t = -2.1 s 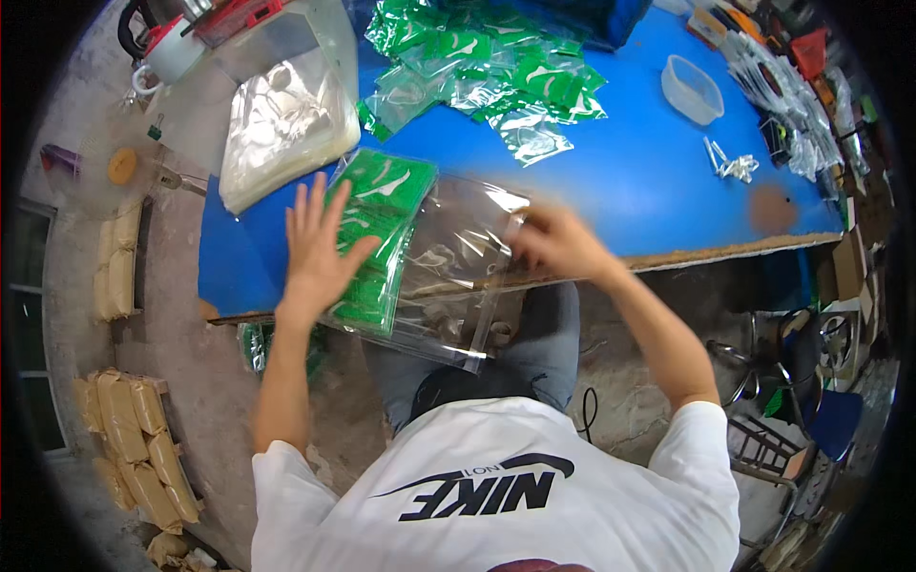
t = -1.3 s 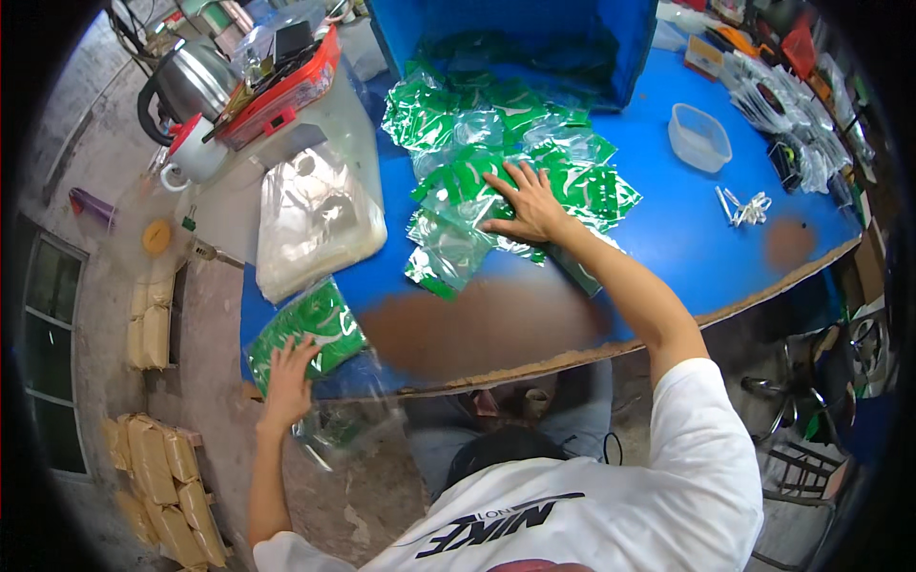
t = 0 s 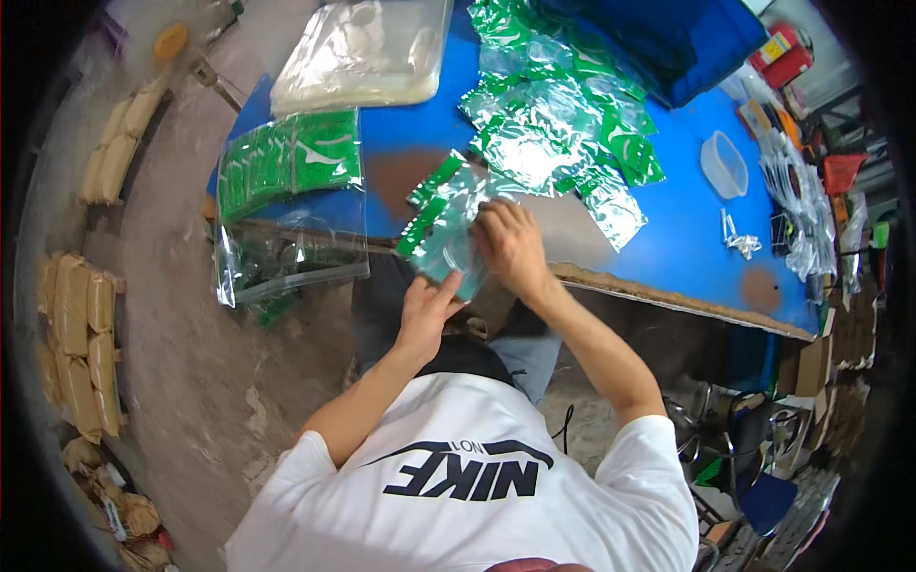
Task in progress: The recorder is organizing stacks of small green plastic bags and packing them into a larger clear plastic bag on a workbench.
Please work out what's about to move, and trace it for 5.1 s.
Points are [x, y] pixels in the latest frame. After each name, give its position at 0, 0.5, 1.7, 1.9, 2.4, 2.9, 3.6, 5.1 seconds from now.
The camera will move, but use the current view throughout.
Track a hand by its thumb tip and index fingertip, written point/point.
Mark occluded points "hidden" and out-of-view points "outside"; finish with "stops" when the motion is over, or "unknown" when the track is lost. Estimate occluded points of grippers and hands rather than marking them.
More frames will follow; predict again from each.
thick stack of small green bags: [444, 246] [433, 250] [458, 263] [428, 264] [439, 260] [423, 268] [520, 366] [442, 268]
loose pile of small green bags: [551, 126] [551, 126] [551, 126] [551, 126] [564, 98] [544, 136] [534, 121] [534, 121]
left hand: [453, 274]/[456, 275] [430, 265]/[428, 255] [457, 287]/[456, 266] [431, 285]/[429, 262] [435, 288]/[434, 262] [417, 288]/[427, 268] [467, 357]/[497, 340] [443, 293]/[443, 270]
right hand: [477, 232]/[482, 221] [510, 216]/[519, 185] [540, 204]/[554, 192] [524, 224]/[537, 210] [547, 124]/[557, 102] [531, 167]/[566, 138] [524, 324]/[521, 320] [492, 257]/[489, 235]

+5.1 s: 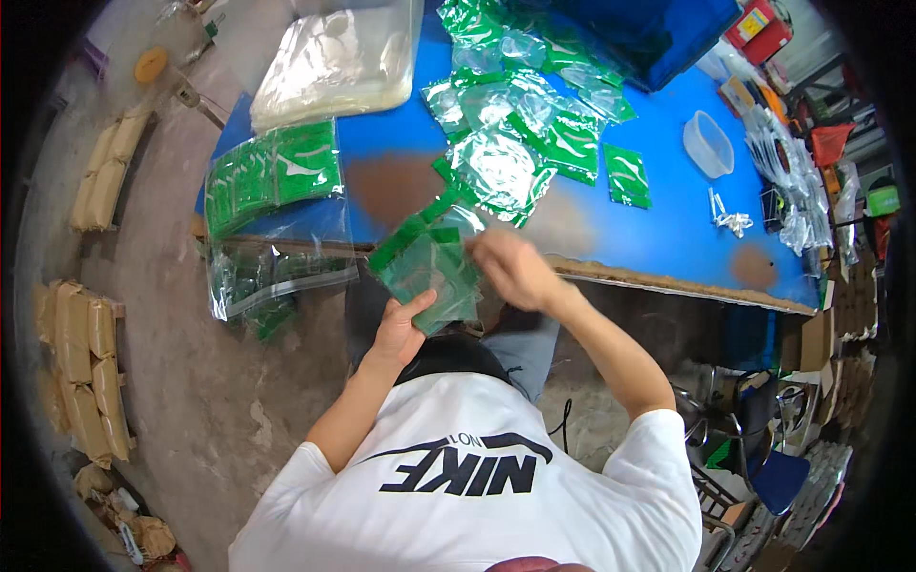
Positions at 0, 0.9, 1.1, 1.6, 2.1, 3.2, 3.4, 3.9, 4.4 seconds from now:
thick stack of small green bags: [426, 269] [419, 269] [418, 276] [419, 276] [412, 268] [416, 264] [407, 280] [438, 264] [460, 271]
small green plastic bag: [572, 147] [572, 147] [572, 147] [572, 147] [572, 147] [572, 147] [556, 169] [536, 276] [520, 272]
left hand: [429, 294]/[429, 272] [418, 295]/[413, 273] [416, 297]/[414, 275] [407, 304]/[418, 280] [405, 300]/[408, 274] [404, 288]/[417, 266] [398, 306]/[409, 279] [417, 313]/[429, 262] [437, 311]/[447, 275]
right hand: [475, 255]/[470, 232] [485, 145]/[510, 128] [512, 146]/[521, 150] [495, 225]/[505, 190] [504, 276]/[495, 225] [495, 230]/[506, 210] [514, 235]/[545, 184] [529, 240]/[521, 252] [554, 175]/[565, 176]

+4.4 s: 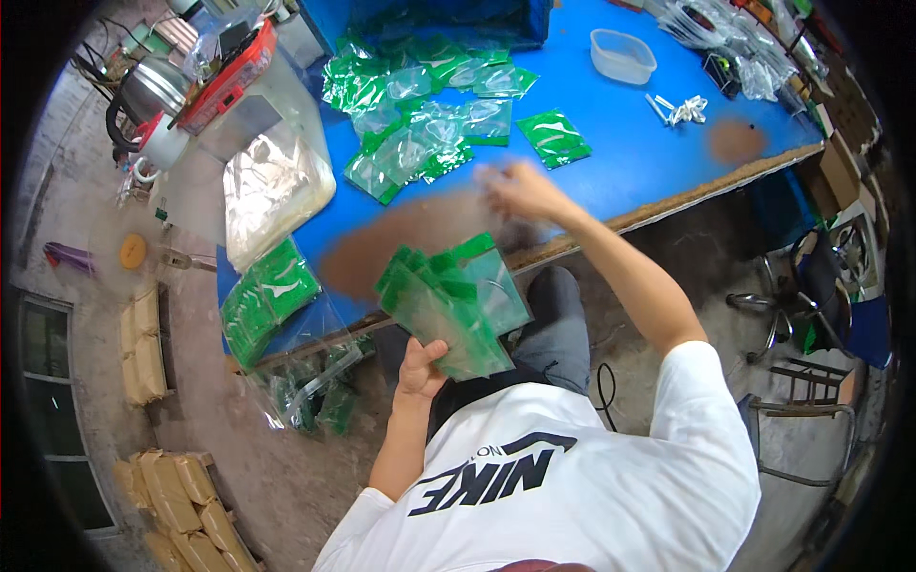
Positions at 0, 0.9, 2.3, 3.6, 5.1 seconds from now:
thick stack of small green bags: [449, 305] [397, 240] [381, 249] [420, 326] [397, 331]
left hand: [442, 348]/[443, 312] [417, 282]/[406, 245] [417, 274]/[396, 247] [422, 356]/[420, 331] [405, 360]/[403, 334]
right hand: [483, 180]/[501, 172] [448, 225]/[443, 187] [421, 194]/[418, 171] [443, 219]/[440, 166] [448, 258]/[439, 221]

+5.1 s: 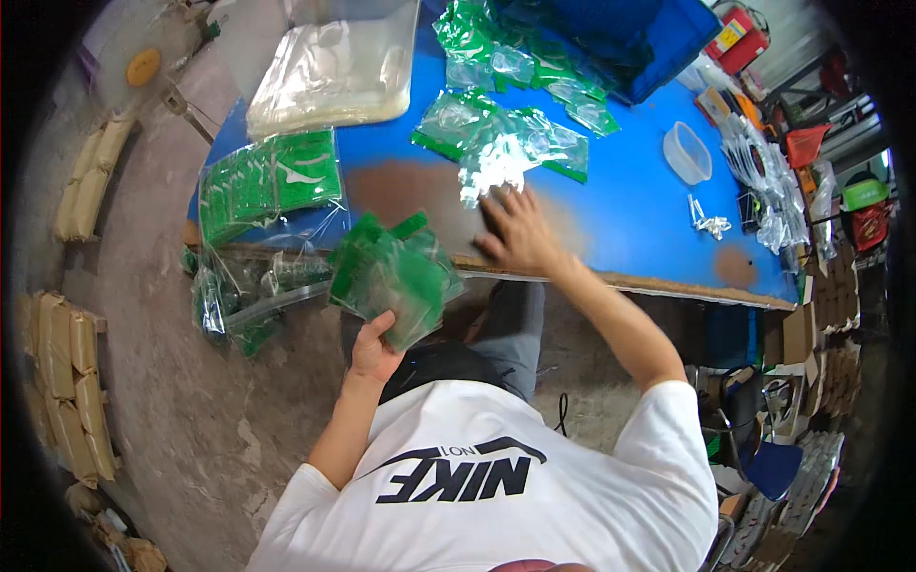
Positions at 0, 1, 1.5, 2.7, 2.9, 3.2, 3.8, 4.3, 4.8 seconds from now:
thick stack of small green bags: [394, 279] [398, 259] [388, 275] [395, 267] [397, 268] [399, 267] [386, 271] [405, 181] [441, 176]
left hand: [392, 312]/[395, 284] [393, 302]/[393, 274] [383, 322]/[386, 290] [401, 295]/[401, 268] [400, 298]/[402, 273] [399, 301]/[404, 275] [379, 315]/[382, 287] [428, 256]/[413, 211] [445, 217]/[401, 132]
right hand: [480, 233]/[487, 196] [448, 145]/[457, 119] [451, 210]/[461, 175] [487, 213]/[496, 178] [493, 181]/[522, 154] [531, 149]/[544, 142] [452, 230]/[455, 229] [443, 241]/[497, 136] [441, 228]/[473, 153]

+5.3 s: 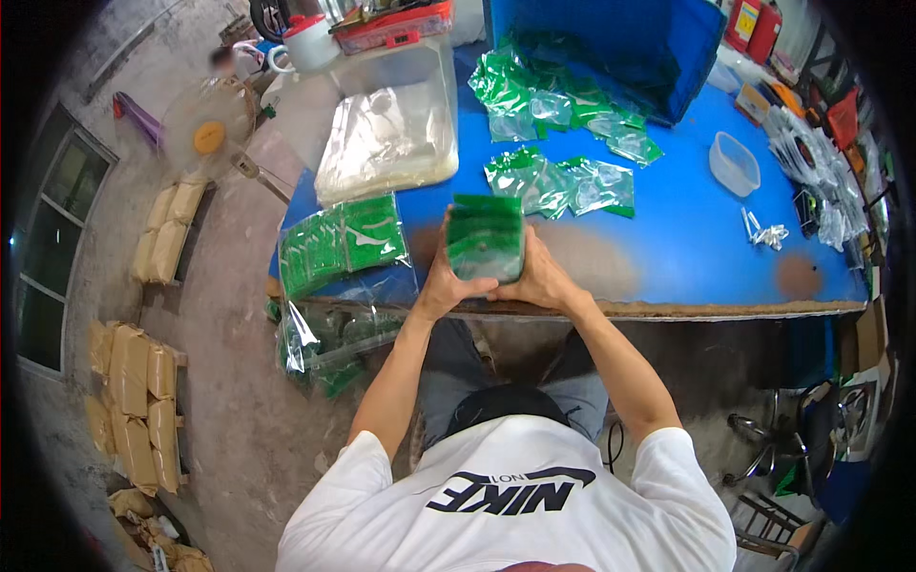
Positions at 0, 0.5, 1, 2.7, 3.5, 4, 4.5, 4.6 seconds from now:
large clear plastic bag of green bags: [345, 272] [345, 272] [345, 272] [345, 272] [355, 266] [375, 265] stops
thick stack of small green bags: [485, 239] [492, 250] [463, 306] [478, 331] [521, 298] [477, 296] [516, 260] [510, 273]
left hand: [492, 284]/[456, 206] [501, 295]/[489, 241] [459, 342]/[462, 278] [433, 324]/[427, 289] [389, 292]/[387, 290] [432, 262]/[428, 260] [434, 253]/[427, 252] [433, 254]/[426, 253]
right hand: [495, 287]/[510, 218] [502, 295]/[509, 240] [497, 290]/[439, 333] [483, 360]/[482, 300] [538, 273]/[530, 268] [469, 277]/[469, 278] [504, 238]/[518, 228] [496, 252]/[510, 240]

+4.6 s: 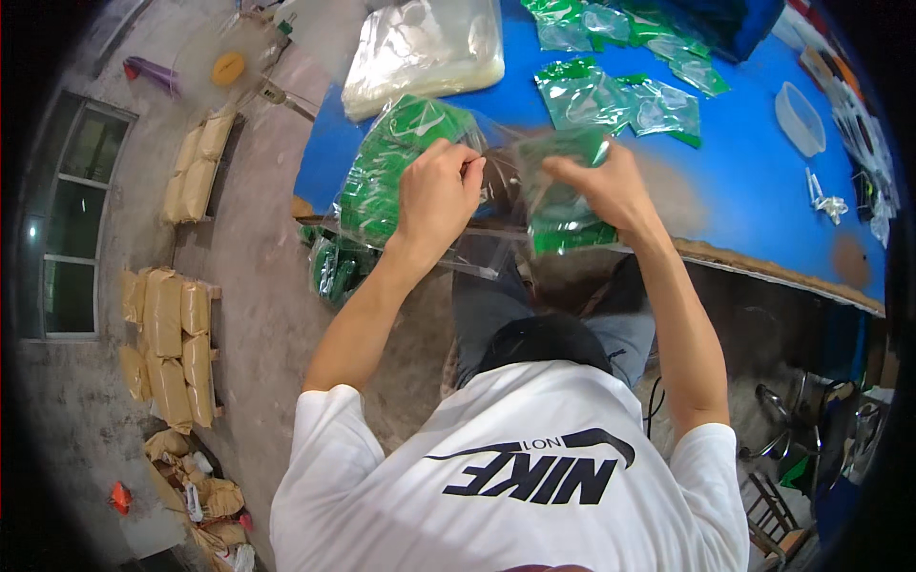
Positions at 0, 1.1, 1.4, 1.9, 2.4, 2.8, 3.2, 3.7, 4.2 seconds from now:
large clear plastic bag of green bags: [415, 174] [376, 181] [409, 166] [449, 169] [477, 183] [477, 182] [477, 181] [480, 175] [477, 168]
thick stack of small green bags: [567, 190] [465, 158] hidden hidden hidden hidden hidden hidden hidden
left hand: [479, 162]/[472, 161] [450, 110]/[445, 110] [512, 121]/[506, 116] [410, 183]/[418, 140] [443, 179]/[419, 130] [450, 160]/[446, 116] [454, 161]/[461, 118] [461, 120]/[466, 113] [500, 187]/[485, 130]
right hand: [553, 164]/[568, 153] [424, 120]/[404, 145] [541, 114]/[478, 115] [460, 138]/[429, 155] [515, 160]/[517, 184] [543, 142]/[535, 161] [537, 126]/[541, 155] [513, 141]/[515, 166] [623, 130]/[644, 117]

